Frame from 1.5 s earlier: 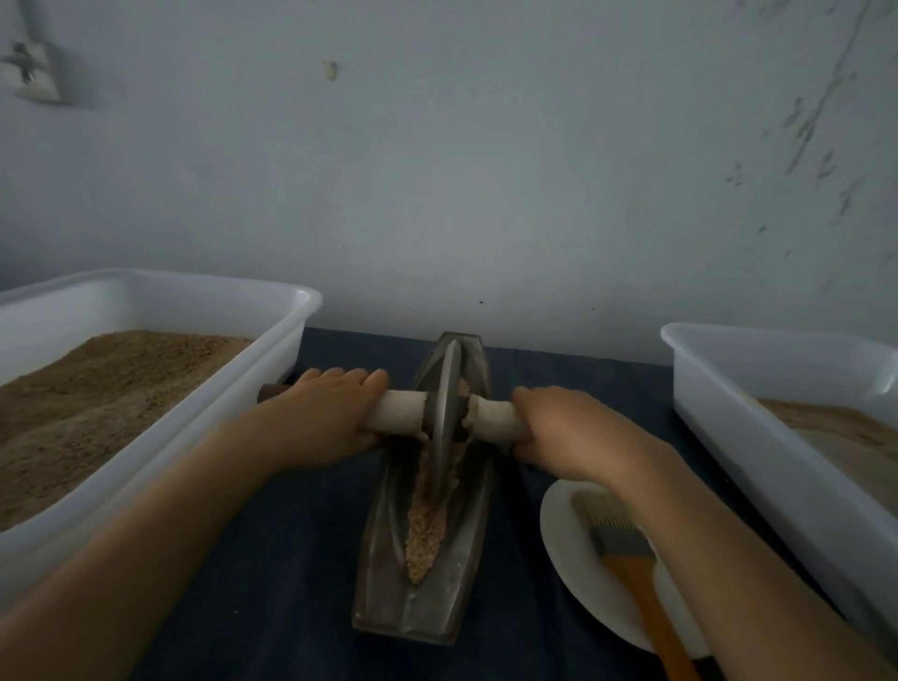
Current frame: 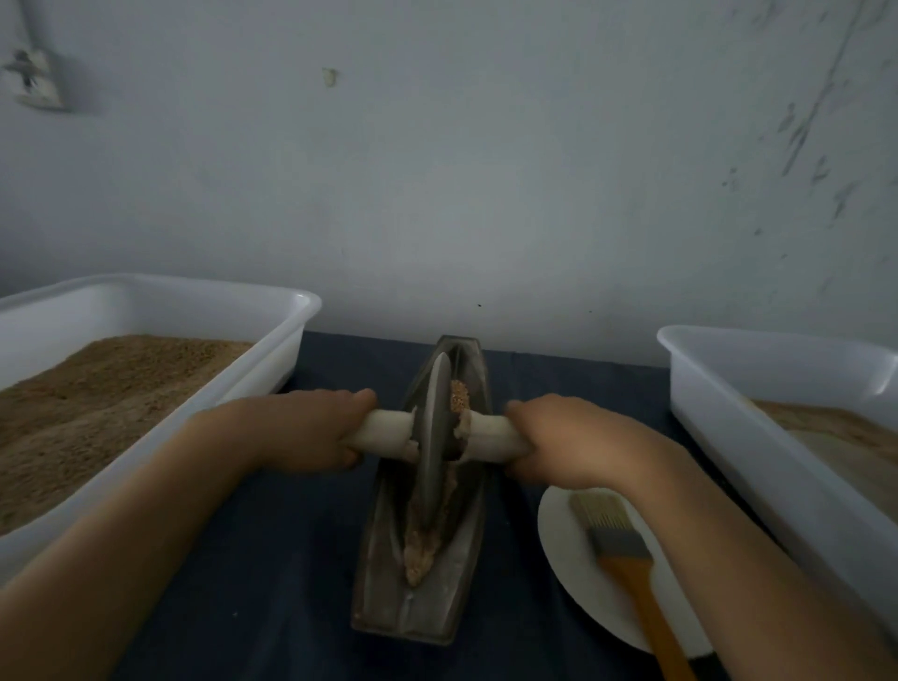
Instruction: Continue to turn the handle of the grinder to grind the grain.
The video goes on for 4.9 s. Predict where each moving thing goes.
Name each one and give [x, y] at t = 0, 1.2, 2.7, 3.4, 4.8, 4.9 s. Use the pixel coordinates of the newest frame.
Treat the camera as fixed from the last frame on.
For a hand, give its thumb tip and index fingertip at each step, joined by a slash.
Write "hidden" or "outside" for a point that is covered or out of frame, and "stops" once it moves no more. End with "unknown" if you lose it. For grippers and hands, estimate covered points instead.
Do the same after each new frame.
metal grinding wheel with axle handles: [436, 435] [445, 412] [441, 427] [447, 396] [444, 424] [440, 441]
left hand: [373, 460]/[381, 431] [382, 427]/[384, 399] [382, 443]/[390, 411] [391, 401]/[394, 371] [371, 440]/[390, 401] [360, 462]/[382, 428]
right hand: [506, 461]/[507, 440] [501, 420]/[502, 399] [506, 455]/[510, 435] [505, 408]/[507, 388] [506, 444]/[509, 427] [508, 472]/[508, 449]

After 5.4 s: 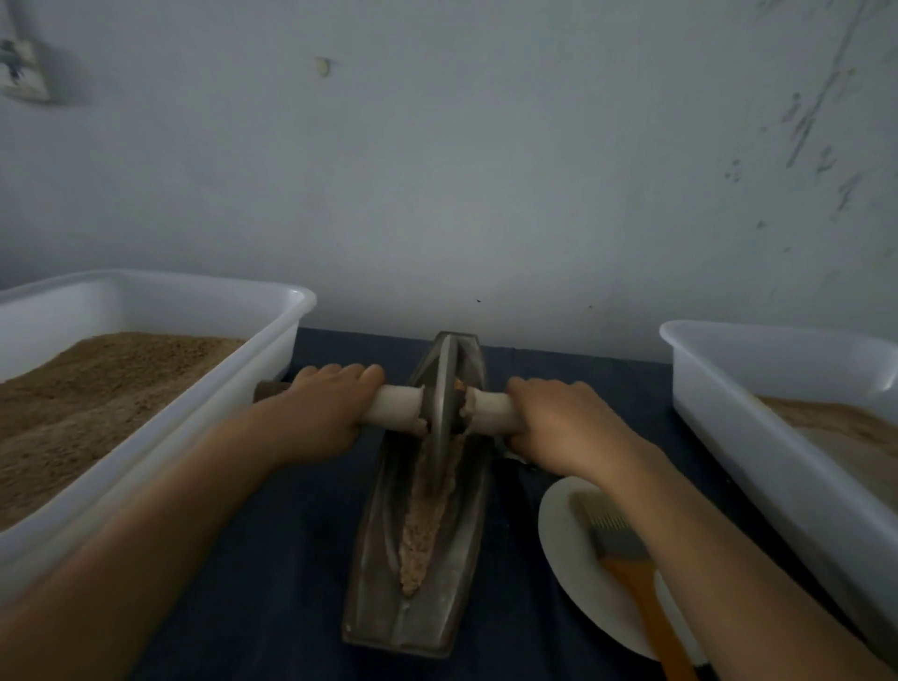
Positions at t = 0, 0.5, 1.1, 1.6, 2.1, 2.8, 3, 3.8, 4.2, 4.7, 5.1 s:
metal grinding wheel with axle handles: [443, 410] [440, 426] [445, 400] [438, 439] [441, 409] [429, 455] [429, 445] [437, 438] [435, 431] [446, 404] [431, 451]
left hand: [370, 416]/[386, 388] [365, 443]/[387, 404] [372, 410]/[383, 377] [357, 462]/[381, 427] [370, 418]/[383, 390] [342, 478]/[363, 445] [346, 473]/[370, 442] [357, 458]/[385, 420] [360, 448]/[379, 419] [375, 411]/[390, 373] [343, 479]/[373, 441]
right hand: [503, 423]/[506, 404] [508, 451]/[508, 432] [503, 416]/[503, 392] [509, 471]/[511, 451] [503, 420]/[502, 400] [506, 489]/[508, 467] [504, 475]/[513, 460] [505, 468]/[507, 447] [504, 463]/[507, 443] [505, 421]/[508, 401] [506, 492]/[511, 470]

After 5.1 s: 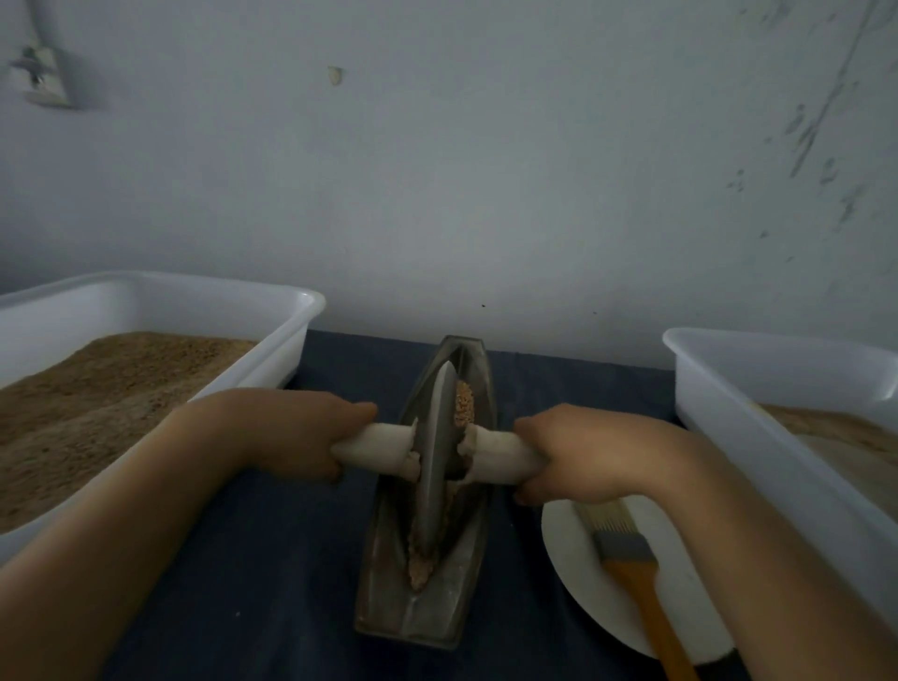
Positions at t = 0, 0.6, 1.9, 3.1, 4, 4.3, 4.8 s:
metal grinding wheel with axle handles: [438, 452] [452, 400] [444, 440] [437, 452] [443, 450] [444, 431] [453, 401]
left hand: [351, 477]/[381, 441] [382, 410]/[398, 374] [362, 454]/[389, 424] [351, 476]/[380, 446] [363, 472]/[377, 438] [372, 448]/[384, 424] [385, 409]/[399, 370]
right hand: [510, 492]/[515, 471] [509, 414]/[511, 392] [516, 475]/[515, 456] [513, 496]/[514, 473] [504, 492]/[523, 472] [500, 457]/[514, 438] [505, 422]/[510, 397]

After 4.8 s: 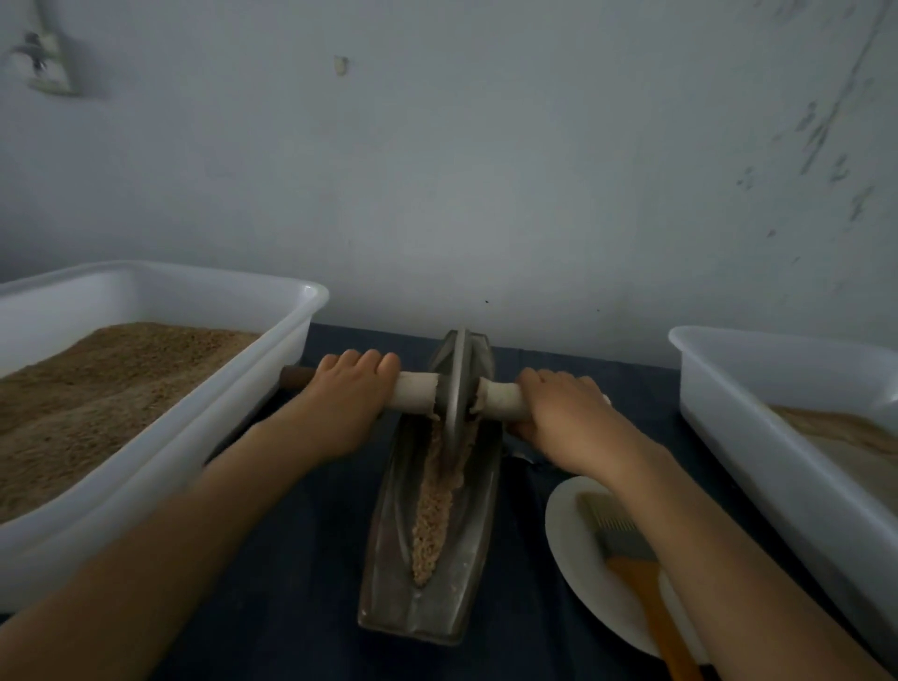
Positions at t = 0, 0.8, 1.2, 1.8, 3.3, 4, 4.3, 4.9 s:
metal grinding wheel with axle handles: [457, 396] [457, 390] [454, 422] [457, 395] [451, 433] [457, 385] [455, 411] [454, 402]
left hand: [389, 403]/[403, 364] [390, 399]/[399, 367] [378, 439]/[398, 405] [384, 398]/[399, 368] [377, 457]/[396, 425] [396, 391]/[409, 360] [396, 422]/[408, 388] [390, 416]/[402, 385]
right hand: [509, 418]/[514, 393] [507, 407]/[513, 381] [500, 454]/[514, 430] [504, 416]/[514, 388] [504, 471]/[522, 450] [507, 399]/[512, 376] [505, 440]/[517, 417] [502, 419]/[514, 396]

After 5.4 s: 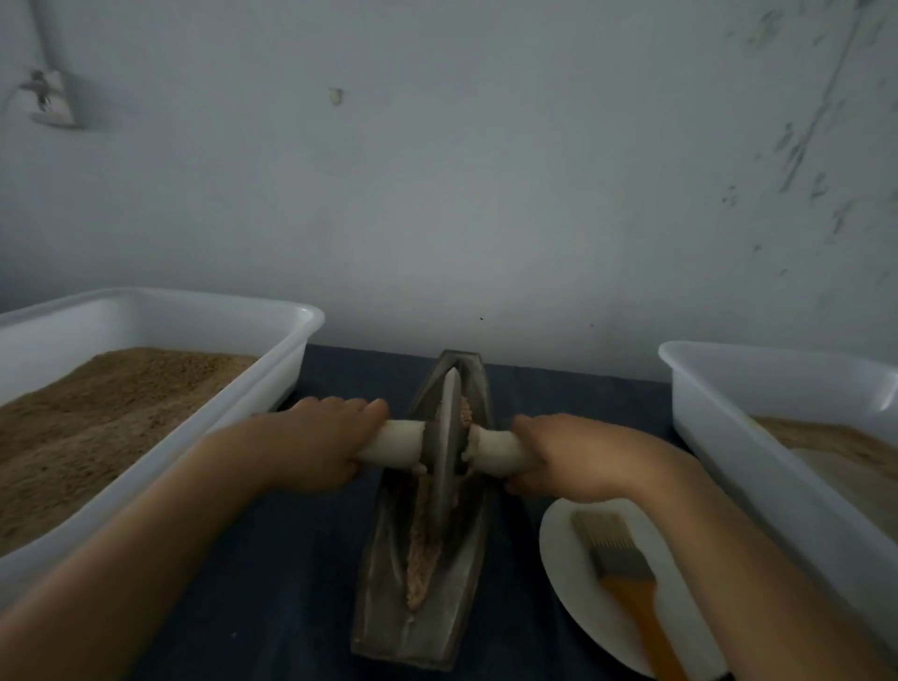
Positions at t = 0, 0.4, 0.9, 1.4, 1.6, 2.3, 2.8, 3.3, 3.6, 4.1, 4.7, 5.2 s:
metal grinding wheel with axle handles: [446, 447] [441, 443] [450, 432] [443, 441] [455, 405] [433, 465] [450, 416] [434, 466] [447, 422] [441, 463] [453, 408] [435, 473]
left hand: [382, 464]/[397, 433] [374, 468]/[388, 442] [390, 445]/[404, 411] [375, 461]/[392, 438] [391, 416]/[410, 377] [356, 496]/[379, 466] [389, 428]/[407, 388] [354, 495]/[376, 467] [379, 442]/[393, 410] [364, 486]/[387, 453] [388, 419]/[405, 382] [355, 501]/[375, 466]
right hand: [498, 480]/[510, 453] [496, 473]/[506, 449] [499, 458]/[509, 432] [499, 471]/[511, 450] [509, 422]/[510, 397] [497, 506]/[510, 487] [502, 433]/[505, 409] [495, 511]/[515, 491] [493, 434]/[503, 407] [498, 508]/[524, 486] [504, 434]/[510, 407] [498, 521]/[523, 508]

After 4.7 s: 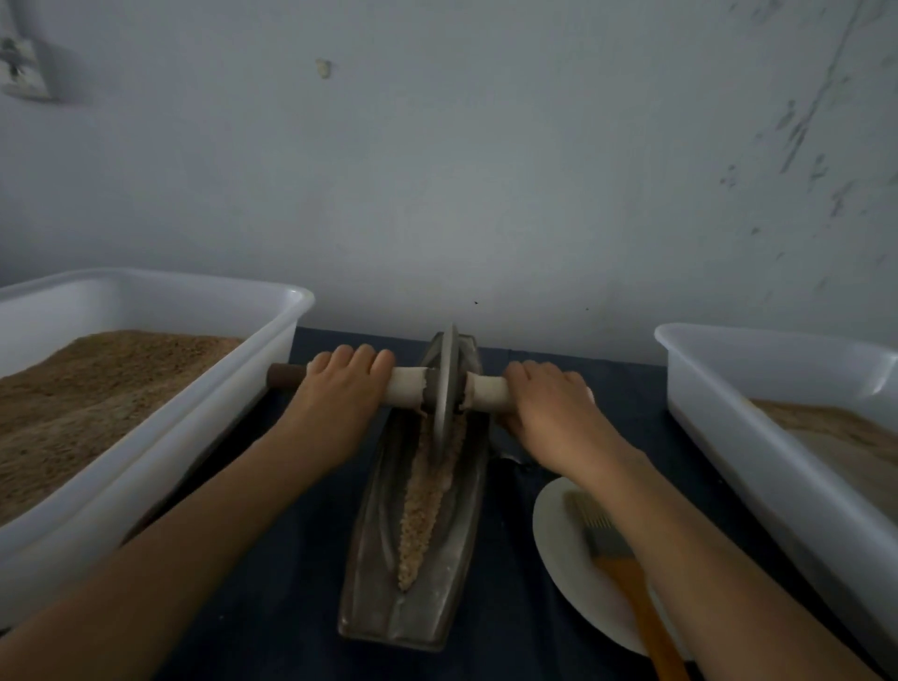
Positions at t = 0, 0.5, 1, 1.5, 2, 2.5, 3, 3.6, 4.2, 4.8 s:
metal grinding wheel with axle handles: [446, 390] [427, 455] [445, 396] [434, 445] [443, 401] [435, 443] [444, 409] [427, 455] [443, 392] [428, 444]
left hand: [379, 401]/[397, 363] [345, 483]/[366, 448] [379, 404]/[395, 368] [357, 471]/[381, 435] [376, 411]/[389, 379] [356, 464]/[387, 423] [369, 424]/[385, 389] [344, 482]/[373, 443] [381, 405]/[399, 368] [349, 473]/[376, 435]
right hand: [498, 416]/[504, 389] [491, 503]/[516, 489] [493, 417]/[503, 389] [491, 492]/[509, 467] [489, 420]/[501, 398] [490, 485]/[509, 461] [488, 424]/[496, 402] [497, 501]/[511, 478] [499, 412]/[502, 388] [494, 478]/[501, 452]

